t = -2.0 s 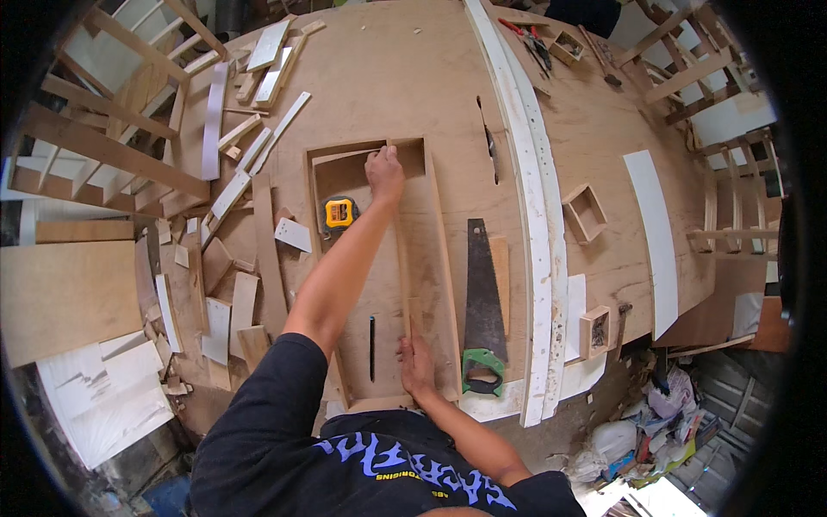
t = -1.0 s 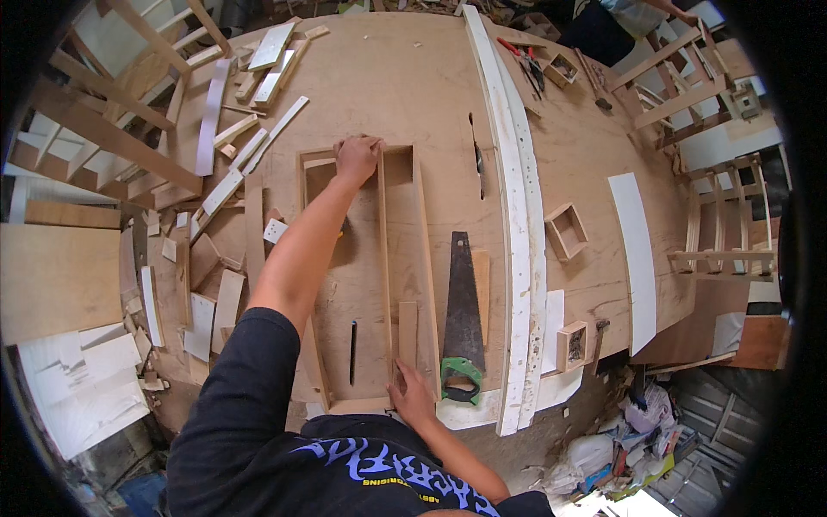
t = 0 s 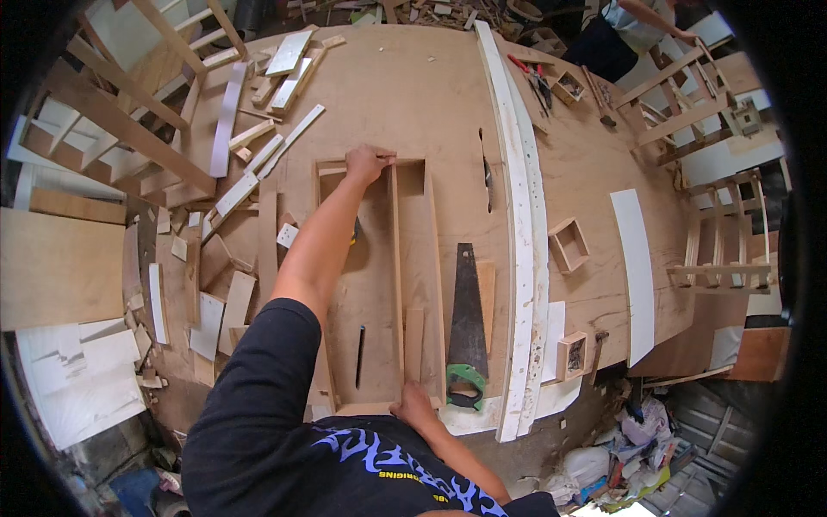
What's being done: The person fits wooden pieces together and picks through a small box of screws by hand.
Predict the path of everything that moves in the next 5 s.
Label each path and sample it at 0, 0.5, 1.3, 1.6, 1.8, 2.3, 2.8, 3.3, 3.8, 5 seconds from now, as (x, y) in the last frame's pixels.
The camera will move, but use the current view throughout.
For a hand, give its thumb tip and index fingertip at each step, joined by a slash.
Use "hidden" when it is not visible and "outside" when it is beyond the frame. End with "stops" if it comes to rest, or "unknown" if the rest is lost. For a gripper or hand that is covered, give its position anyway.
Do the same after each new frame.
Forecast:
rectangular wooden frame: (380, 280) (372, 272) (372, 272) (372, 272) (372, 272) (372, 272) (372, 272) (363, 265) (363, 264) (371, 262)
long wooden divider slat: (397, 275) (394, 272) (395, 266) (391, 265) (392, 266) (385, 263) (378, 263) (382, 259) (387, 259) (392, 264)
left hand: (396, 159)/(392, 155) (397, 186)/(392, 161) (380, 248)/(370, 240) (388, 175)/(370, 172) (400, 170)/(380, 172) (383, 165)/(377, 164) (379, 171)/(365, 160) (379, 166)/(364, 148) (379, 155)/(370, 150) (388, 150)/(380, 152)
right hand: (392, 406)/(404, 385) (392, 400)/(402, 390) (390, 368)/(404, 337) (388, 374)/(399, 337) (388, 382)/(401, 343) (392, 383)/(402, 346) (393, 379)/(399, 346) (393, 380)/(399, 345) (388, 374)/(400, 346) (383, 182)/(390, 166)

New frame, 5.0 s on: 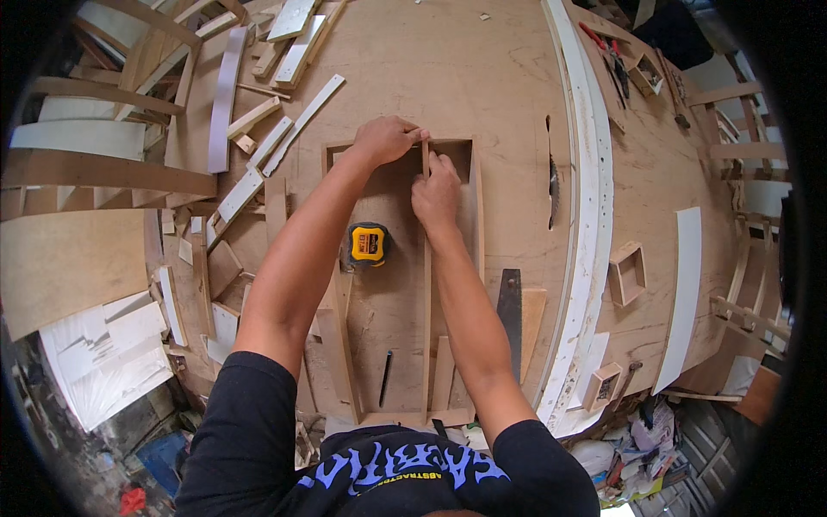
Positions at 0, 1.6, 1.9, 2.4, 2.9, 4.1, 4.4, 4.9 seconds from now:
rectangular wooden frame: (403, 271) (409, 291) (415, 281) (412, 284) (411, 288) (412, 275) (410, 283) (416, 279)
long wooden divider slat: (428, 271) (427, 289) (429, 280) (429, 283) (428, 286) (427, 276) (424, 282) (431, 280)
left hand: (428, 134)/(417, 134) (398, 398)/(398, 386) (413, 398)/(412, 386) (412, 405)/(415, 398) (389, 276)/(389, 268) (408, 140)/(410, 133) (407, 151)/(409, 123) (417, 426)/(412, 401)
right hand: (421, 176)/(430, 155) (448, 380)/(452, 362) (416, 393)/(432, 382) (422, 391)/(434, 380) (429, 290)/(454, 263) (417, 169)/(422, 156) (423, 254)/(450, 220) (426, 403)/(440, 386)

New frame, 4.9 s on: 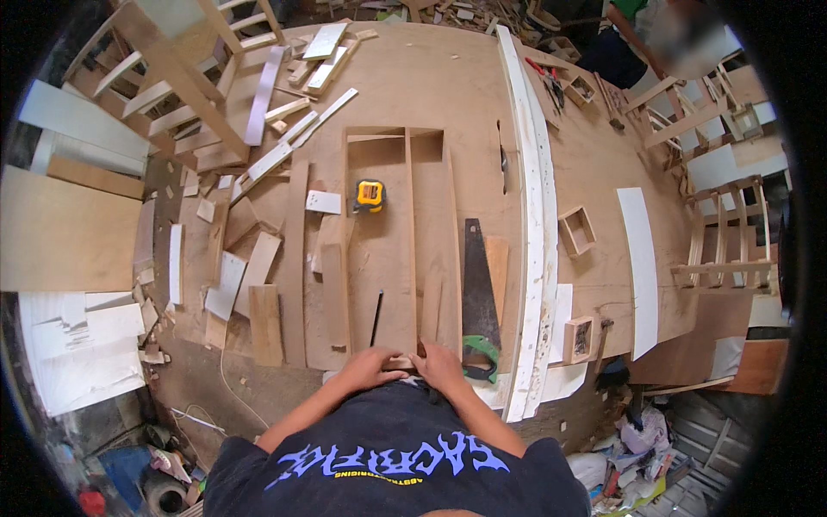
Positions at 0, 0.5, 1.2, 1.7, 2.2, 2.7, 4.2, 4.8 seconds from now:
rectangular wooden frame: (401, 242) (403, 240) (402, 237) (403, 238) (396, 255) (400, 275) (431, 88) (452, 138)
long wooden divider slat: (413, 239) (411, 241) (413, 238) (413, 237) (407, 258) hidden (446, 110) (527, 166)
left hand: (406, 376)/(399, 356) (397, 361)/(403, 351) (398, 355)/(403, 347) (400, 354)/(403, 347) (387, 368)/(387, 355) (380, 300)/(388, 259) (510, 27)/outside unknown
right hand: (413, 355)/(424, 341) (407, 351)/(418, 346) (408, 343)/(420, 337) (408, 343)/(419, 335) (449, 367)/(464, 347) (459, 329)/(534, 286) (607, 71)/(603, 38) unknown

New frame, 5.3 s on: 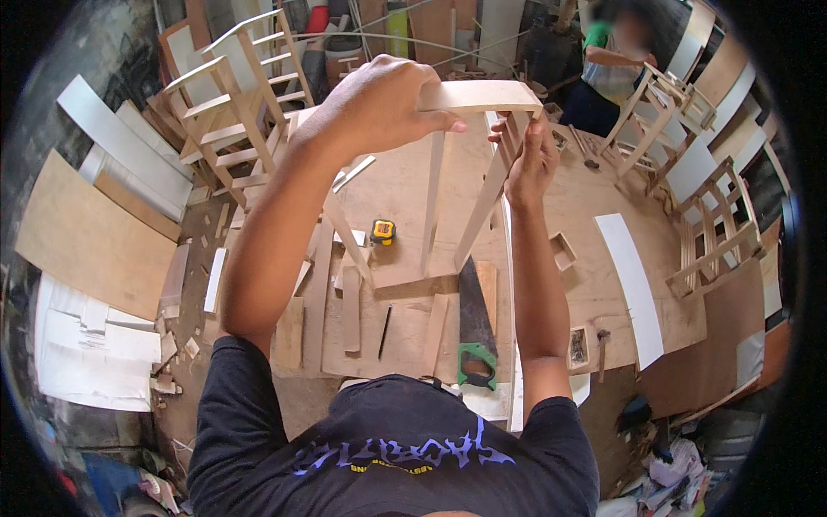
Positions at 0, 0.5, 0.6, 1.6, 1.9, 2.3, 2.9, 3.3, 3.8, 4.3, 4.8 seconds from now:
rectangular wooden frame: (411, 191) (415, 183) (414, 182) (406, 238) stops
left hand: (463, 128)/(427, 96) (464, 123)/(429, 92) (462, 121)/(430, 86) (415, 291)/(425, 258) (419, 383)/(423, 373) (438, 392)/(439, 384) (509, 419)/(509, 413) (541, 395)/(539, 390) (555, 377)/(552, 372) (562, 372)/(560, 366) (560, 370)/(557, 365)
right hand: (536, 122)/(520, 99) (522, 120)/(508, 103) (519, 119)/(505, 102) (454, 265)/(474, 243) (415, 381)/(418, 365) (449, 395)/(458, 382) (533, 413)/(533, 405) (574, 397)/(574, 391) (559, 362)/(559, 361) (572, 352)/(570, 349) (564, 360)/(565, 355)

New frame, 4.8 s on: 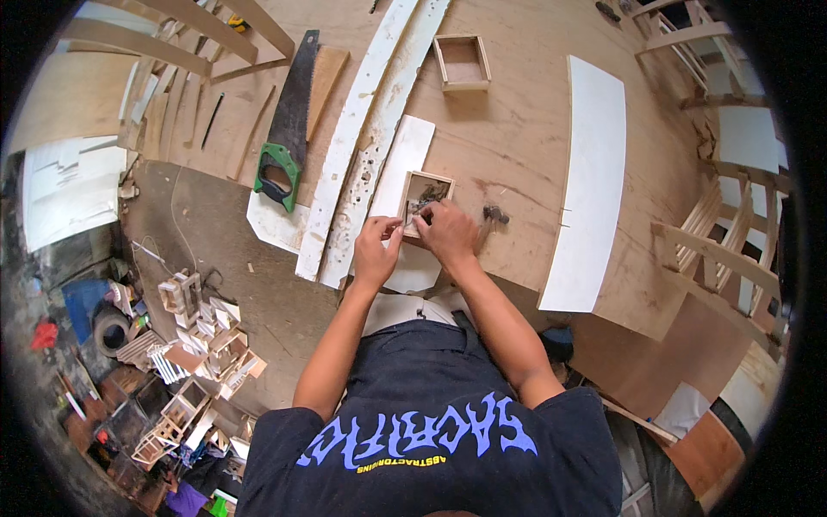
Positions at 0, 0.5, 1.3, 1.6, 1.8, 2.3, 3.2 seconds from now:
left hand: (400, 229)/(400, 220) (385, 215)/(386, 210) (400, 221)/(403, 214) stops
right hand: (419, 220)/(428, 214) (425, 217)/(429, 214) (424, 228)/(428, 213) (435, 196)/(443, 186) (433, 197)/(439, 190) (436, 200)/(440, 195) (431, 192)/(438, 190)

